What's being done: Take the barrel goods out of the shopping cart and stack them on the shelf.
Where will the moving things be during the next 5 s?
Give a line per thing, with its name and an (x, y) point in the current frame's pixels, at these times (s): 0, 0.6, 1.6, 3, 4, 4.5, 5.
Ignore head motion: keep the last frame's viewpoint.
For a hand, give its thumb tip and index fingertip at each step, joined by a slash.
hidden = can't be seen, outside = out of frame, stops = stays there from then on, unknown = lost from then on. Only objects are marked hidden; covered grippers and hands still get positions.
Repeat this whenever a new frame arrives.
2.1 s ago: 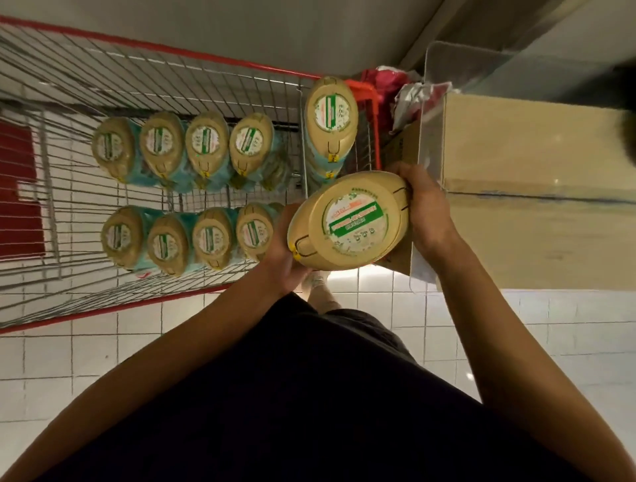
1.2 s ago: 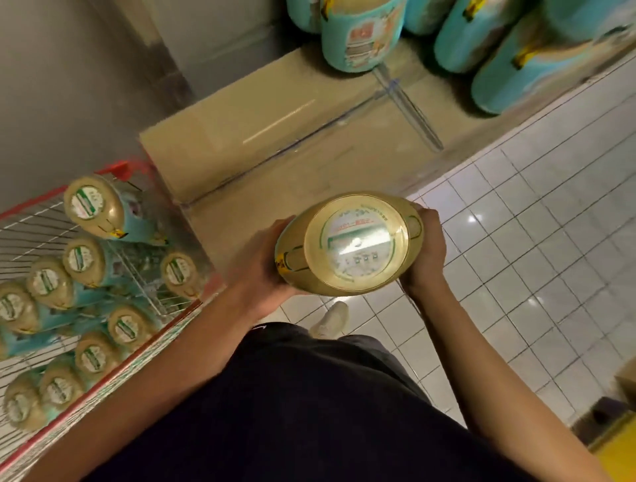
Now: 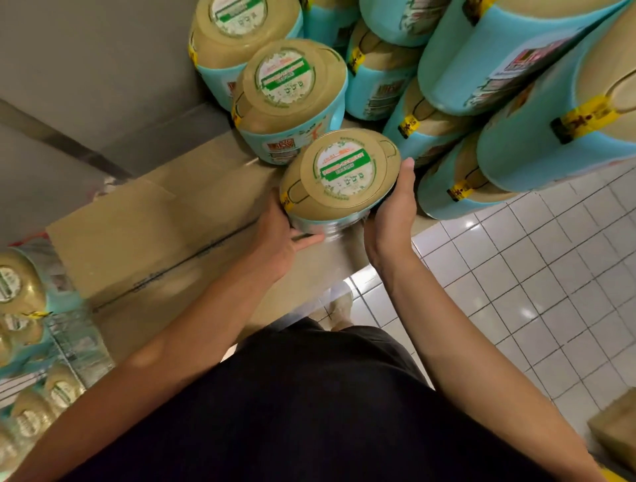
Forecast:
teal barrel with gold lid: (340, 182) (332, 156) (330, 148) stops
teal barrel with gold lid: (30, 286) (30, 286) (30, 286) (32, 277) outside (53, 366) (164, 400)
left hand: (282, 188)/(301, 191) (282, 182)/(296, 181) outside (39, 322)/(47, 312) outside unknown
right hand: (403, 160)/(374, 155) (391, 175)/(379, 178) (90, 442)/(80, 462) outside outside unknown

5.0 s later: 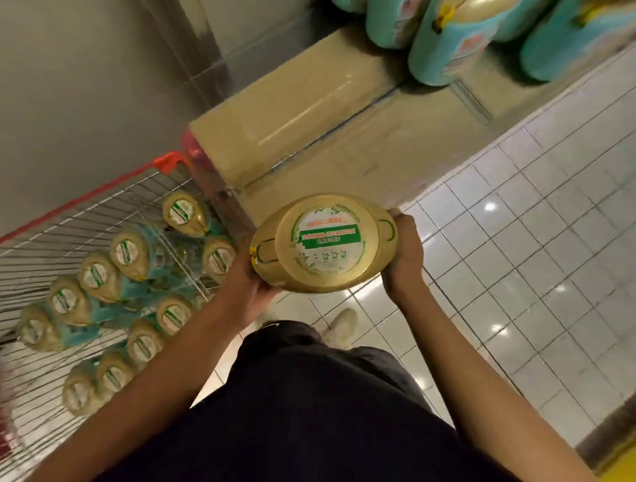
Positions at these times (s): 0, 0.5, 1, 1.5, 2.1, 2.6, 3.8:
teal barrel with gold lid: (324, 244) (462, 196) (501, 96) (479, 80) (490, 79) stops
left hand: (270, 233)/(298, 225) (404, 180)/(427, 186) (456, 104)/(491, 90) (445, 89)/(460, 80) (442, 128)/(445, 127) (339, 387)/(339, 359) outside
right hand: (374, 229)/(368, 231) (536, 180)/(531, 195) (578, 55)/(569, 62) (537, 64)/(523, 69) (513, 133)/(509, 128) (395, 253)/(384, 261) outside

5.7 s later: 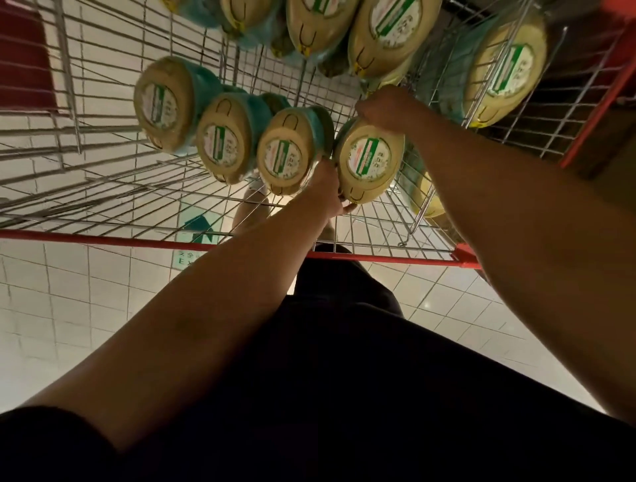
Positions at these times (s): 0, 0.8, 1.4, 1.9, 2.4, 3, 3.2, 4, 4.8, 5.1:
teal barrel with gold lid: (369, 159) (335, 191) outside outside outside outside outside hidden outside outside
left hand: (335, 165)/(349, 172) (261, 118)/(312, 150) (463, 363)/(483, 411) outside/(612, 481) outside outside outside unknown
right hand: (362, 105)/(369, 118) (481, 165)/(414, 164) outside outside outside outside outside unknown

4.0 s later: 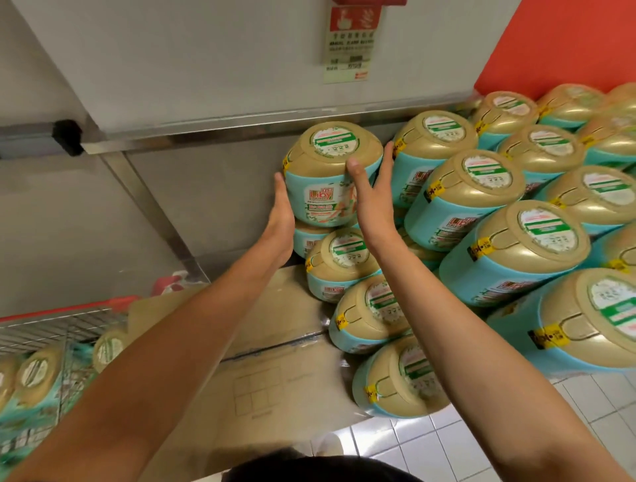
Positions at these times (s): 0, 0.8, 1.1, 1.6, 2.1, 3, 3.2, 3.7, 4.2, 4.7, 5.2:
teal barrel with gold lid: (331, 173) (332, 172) (338, 171) (345, 171) (344, 172) (344, 172) (344, 172) hidden hidden hidden hidden
left hand: (279, 176)/(317, 183) (312, 251)/(300, 213) (319, 247)/(302, 211) (325, 242)/(303, 207) (317, 243)/(296, 205) (151, 436)/(169, 415) outside outside outside outside outside
right hand: (349, 159)/(388, 146) (301, 214)/(356, 185) (308, 211)/(362, 185) (321, 214)/(379, 191) (328, 250)/(376, 222) (295, 453)/(297, 428) outside outside outside outside outside

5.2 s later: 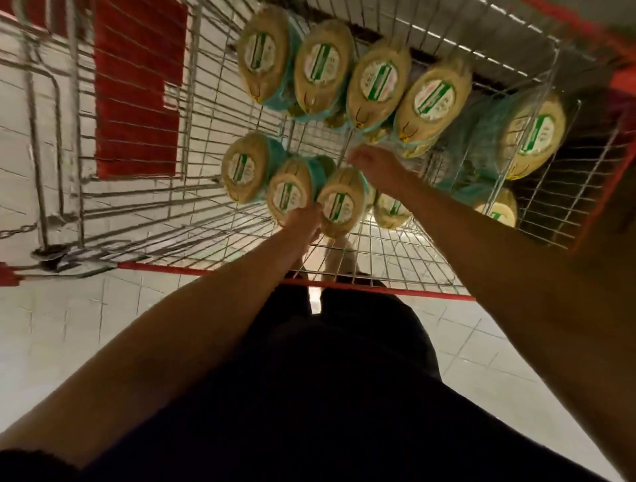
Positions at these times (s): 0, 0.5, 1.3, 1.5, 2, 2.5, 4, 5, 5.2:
teal barrel with gold lid: (343, 202) (349, 201) (402, 185) (398, 180) (476, 326) outside outside outside outside
left hand: (322, 212)/(317, 217) (322, 212)/(331, 206) (316, 181)/(324, 187) (316, 139)/(357, 159) (434, 239)/(459, 264) (622, 476)/(609, 465) outside outside outside
right hand: (348, 156)/(347, 163) (351, 158)/(350, 166) (462, 134)/(450, 148) (510, 178)/(469, 168) (600, 415)/(581, 422) outside outside unknown

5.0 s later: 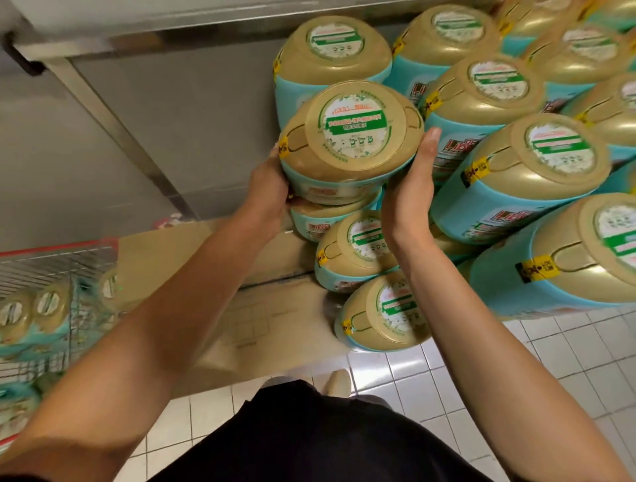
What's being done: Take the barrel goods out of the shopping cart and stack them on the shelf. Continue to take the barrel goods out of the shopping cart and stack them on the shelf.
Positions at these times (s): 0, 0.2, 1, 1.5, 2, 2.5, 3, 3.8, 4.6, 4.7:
left hand: (278, 155)/(303, 155) (276, 154)/(299, 159) (287, 145)/(313, 161) (287, 157)/(303, 167) (289, 164)/(293, 172) (258, 224)/(276, 226) (170, 425)/(200, 417) outside outside outside
right hand: (421, 129)/(405, 122) (403, 127)/(390, 133) (339, 190)/(385, 167) (337, 188)/(388, 169) (339, 203)/(390, 183) (370, 244)/(371, 235) (340, 447)/(329, 427) outside outside outside

